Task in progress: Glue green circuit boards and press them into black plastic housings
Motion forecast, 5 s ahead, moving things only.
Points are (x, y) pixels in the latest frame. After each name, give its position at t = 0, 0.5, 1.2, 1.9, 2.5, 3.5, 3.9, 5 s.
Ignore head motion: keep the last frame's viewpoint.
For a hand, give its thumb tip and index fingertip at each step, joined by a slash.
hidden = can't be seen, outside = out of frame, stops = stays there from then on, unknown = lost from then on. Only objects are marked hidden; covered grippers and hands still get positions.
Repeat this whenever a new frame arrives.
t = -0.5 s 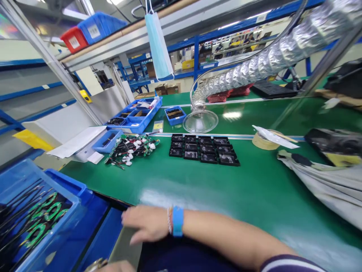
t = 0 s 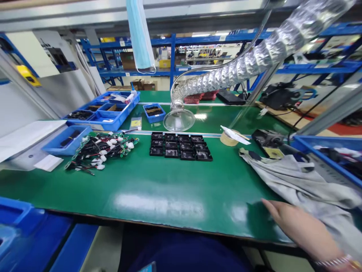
black plastic housing: (204, 156) (195, 171) (177, 199) stops
green circuit board with wires: hidden hidden hidden (186, 169) (191, 166) (177, 186) (176, 182) (171, 179)
white glue tube: (235, 135) (235, 135) (235, 135) (235, 135) (235, 135) (235, 135) (235, 135) (228, 161)

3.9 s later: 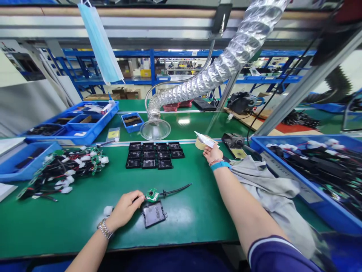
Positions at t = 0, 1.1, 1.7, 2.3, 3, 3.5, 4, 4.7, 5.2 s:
green circuit board with wires: (152, 195) (145, 192) (145, 194) (146, 197) stops
white glue tube: (206, 141) (195, 169) (187, 176) (188, 193) (187, 195) (186, 199) (185, 205) (178, 205) (201, 149)
left hand: (144, 196)/(141, 205) (138, 193)/(134, 200) (139, 197)/(134, 206) (139, 200)/(140, 209) (140, 203)/(139, 211) (140, 202)/(139, 211) (139, 201)/(139, 210) (138, 202)/(137, 210) (136, 197)/(136, 201)
right hand: (212, 140)/(207, 142) (199, 160)/(199, 173) (186, 165)/(186, 183) (176, 187)/(175, 193) (173, 189)/(173, 198) (171, 192)/(169, 201) (168, 197)/(166, 206) (158, 200)/(157, 207) (196, 142)/(198, 149)

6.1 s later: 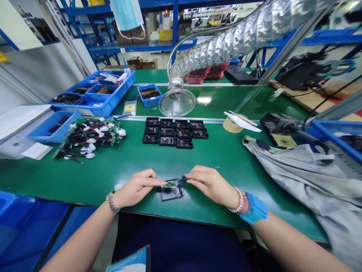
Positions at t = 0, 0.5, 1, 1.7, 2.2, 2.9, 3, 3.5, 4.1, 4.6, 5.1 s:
left hand: (155, 182)/(166, 184) (157, 183)/(167, 188) (163, 205)/(168, 189) (165, 201)/(167, 189) (165, 201)/(168, 190) (165, 200)/(168, 190) (165, 201)/(168, 190) (154, 193)/(164, 180) (156, 183)/(157, 187) (154, 189)/(156, 192) (153, 186)/(158, 190)
right hand: (187, 178)/(182, 179) (192, 191)/(185, 190) (189, 191)/(184, 190) (189, 190)/(186, 191) (187, 186)/(185, 190) (177, 198)/(176, 194) (176, 197)/(174, 194) (176, 198)/(170, 195) (176, 197)/(170, 195) (174, 196)/(164, 188) (170, 198)/(166, 185)

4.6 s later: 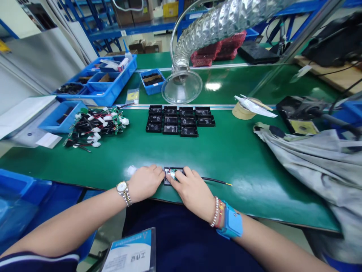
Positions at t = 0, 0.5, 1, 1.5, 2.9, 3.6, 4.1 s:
black plastic housing: (174, 176) (173, 178) (173, 177) (175, 179) (185, 195) stops
green circuit board with wires: (173, 176) (172, 178) (172, 177) (175, 179) (185, 197) stops
black plastic housing: (189, 131) (189, 131) (189, 131) (189, 131) (179, 169) (183, 169) (183, 169)
green circuit board with wires: hidden hidden hidden hidden hidden (83, 86) (157, 103)
left hand: (157, 177)/(159, 180) (156, 175)/(162, 178) (158, 177)/(160, 179) (172, 189)/(173, 173) (110, 131)/(114, 130) (86, 84)/(94, 88) (154, 107)/(164, 108)
right hand: (177, 185)/(167, 176) (173, 186)/(169, 174) (174, 185)/(169, 174) (185, 189)/(179, 170) (191, 174)/(182, 173) (179, 133)/(171, 137) (164, 111)/(162, 112)

